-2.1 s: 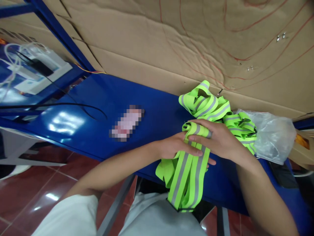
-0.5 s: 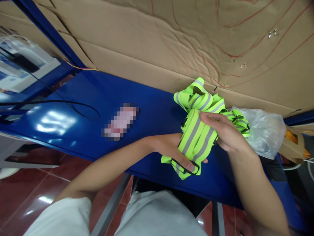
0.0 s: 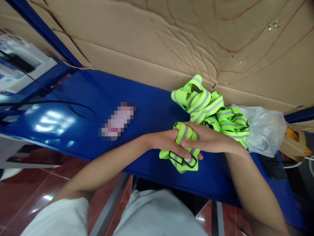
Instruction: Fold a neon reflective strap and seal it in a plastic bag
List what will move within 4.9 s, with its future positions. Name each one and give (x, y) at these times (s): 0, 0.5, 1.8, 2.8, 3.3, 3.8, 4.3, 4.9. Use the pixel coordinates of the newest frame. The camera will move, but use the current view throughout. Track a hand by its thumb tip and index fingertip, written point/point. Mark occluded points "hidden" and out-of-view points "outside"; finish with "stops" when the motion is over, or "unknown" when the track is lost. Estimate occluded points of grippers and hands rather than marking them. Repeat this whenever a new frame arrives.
neon reflective strap with black buckles: (183, 147) (195, 134) (194, 125) (189, 131) (190, 132) (188, 132) (184, 133) (186, 130)
left hand: (193, 162)/(204, 154) (195, 142)/(197, 132) (188, 121)/(184, 104) (197, 150)/(194, 148) (192, 155)/(194, 155) (194, 152)/(196, 147) (192, 149)/(193, 146) (192, 142)/(191, 140)
right hand: (181, 143)/(177, 136) (191, 125)/(192, 110) (199, 114)/(196, 105) (188, 120)/(190, 118) (193, 113)/(190, 122) (195, 113)/(191, 111) (177, 133)/(182, 112) (181, 128)/(184, 115)

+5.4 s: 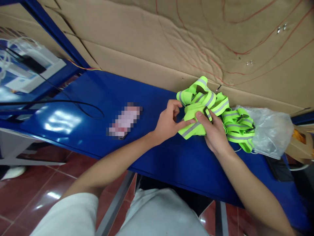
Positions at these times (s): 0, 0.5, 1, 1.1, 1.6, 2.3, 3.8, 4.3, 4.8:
neon reflective strap with black buckles: (196, 121) (197, 124) (193, 124) (194, 124) (184, 120) (194, 133) (198, 136) (195, 131) (198, 135)
clear plastic zip bag: (271, 132) (271, 132) (271, 132) (271, 132) (271, 132) (271, 132) (222, 114) (218, 113) (226, 121)
left hand: (197, 123)/(184, 111) (202, 129)/(209, 126) (200, 129)/(193, 112) (198, 125)/(195, 115) (199, 130)/(194, 120) (197, 145)/(211, 137) (206, 149)/(199, 133) (204, 140)/(193, 128) (205, 145)/(196, 134)
right hand: (196, 113)/(194, 111) (193, 128)/(206, 116) (189, 133)/(202, 115) (191, 133)/(204, 117) (197, 135)/(198, 111) (259, 155)/(261, 145) (214, 141)/(214, 132) (213, 135)/(214, 132) (209, 141)/(211, 135)

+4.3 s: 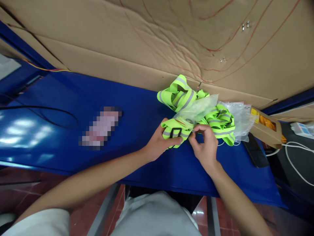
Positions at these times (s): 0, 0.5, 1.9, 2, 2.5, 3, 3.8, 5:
neon reflective strap with black buckles: (176, 131) (180, 136) (185, 129) (189, 130) (181, 137) (187, 141) (174, 158) (167, 157)
clear plastic zip bag: (197, 111) (203, 119) (188, 104) (188, 118) (176, 129) (181, 142) (173, 153) (167, 153)
left hand: (185, 140)/(176, 129) (187, 145)/(178, 135) (176, 126)/(189, 130) (180, 131)/(192, 139) (181, 133)/(190, 154) (198, 162)/(202, 169) (186, 155)/(189, 143) (180, 139)/(184, 138)
right hand: (195, 133)/(195, 131) (190, 140)/(190, 135) (181, 149)/(177, 152) (183, 147)/(179, 150) (180, 153)/(181, 132) (188, 147)/(187, 132) (191, 159)/(179, 145) (188, 153)/(191, 149)

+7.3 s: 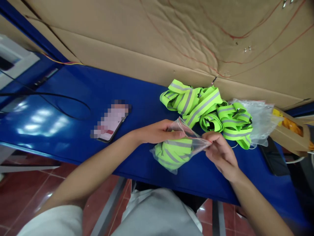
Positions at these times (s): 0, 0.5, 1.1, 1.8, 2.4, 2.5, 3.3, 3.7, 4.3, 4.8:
neon reflective strap with black buckles: (173, 152) (172, 153) (171, 152) (170, 151) (169, 151) (168, 150) (169, 143) (170, 143) (168, 147) (170, 150)
clear plastic zip bag: (179, 146) (177, 148) (176, 146) (174, 146) (173, 145) (173, 144) (173, 138) (174, 138) (172, 142) (174, 145)
left hand: (189, 137)/(197, 137) (191, 144)/(194, 139) (189, 128)/(188, 136) (189, 126)/(188, 134) (188, 128)/(187, 131) (187, 127)/(188, 130) (183, 114)/(187, 124) (182, 112)/(184, 121) (185, 116)/(186, 126) (187, 123)/(185, 129)
right hand: (205, 153)/(206, 148) (207, 144)/(206, 150) (205, 137)/(200, 142) (199, 141)/(199, 148) (204, 140)/(204, 145) (207, 137)/(206, 145) (201, 139)/(202, 141) (204, 135)/(204, 139) (197, 145)/(198, 146) (197, 143)/(200, 146)

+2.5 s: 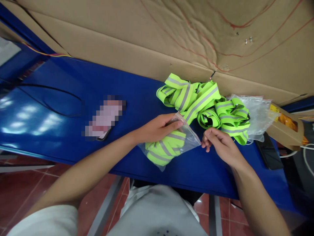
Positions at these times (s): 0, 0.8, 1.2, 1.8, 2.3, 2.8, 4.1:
neon reflective strap with black buckles: (165, 147) (166, 141) (167, 140) (165, 144) (167, 148) (168, 153) (171, 165)
clear plastic zip bag: (170, 142) (170, 135) (171, 135) (169, 139) (171, 143) (173, 149) (176, 160)
left hand: (184, 124)/(185, 127) (180, 111)/(184, 121) (179, 109)/(181, 118) (182, 113)/(184, 123) (184, 119)/(182, 125) (186, 125)/(185, 130) (190, 136)/(190, 142)
right hand: (205, 133)/(203, 142) (199, 135)/(199, 138) (201, 132)/(201, 135) (195, 142)/(195, 143) (195, 140)/(198, 143) (193, 139)/(197, 144) (190, 142)/(196, 148)

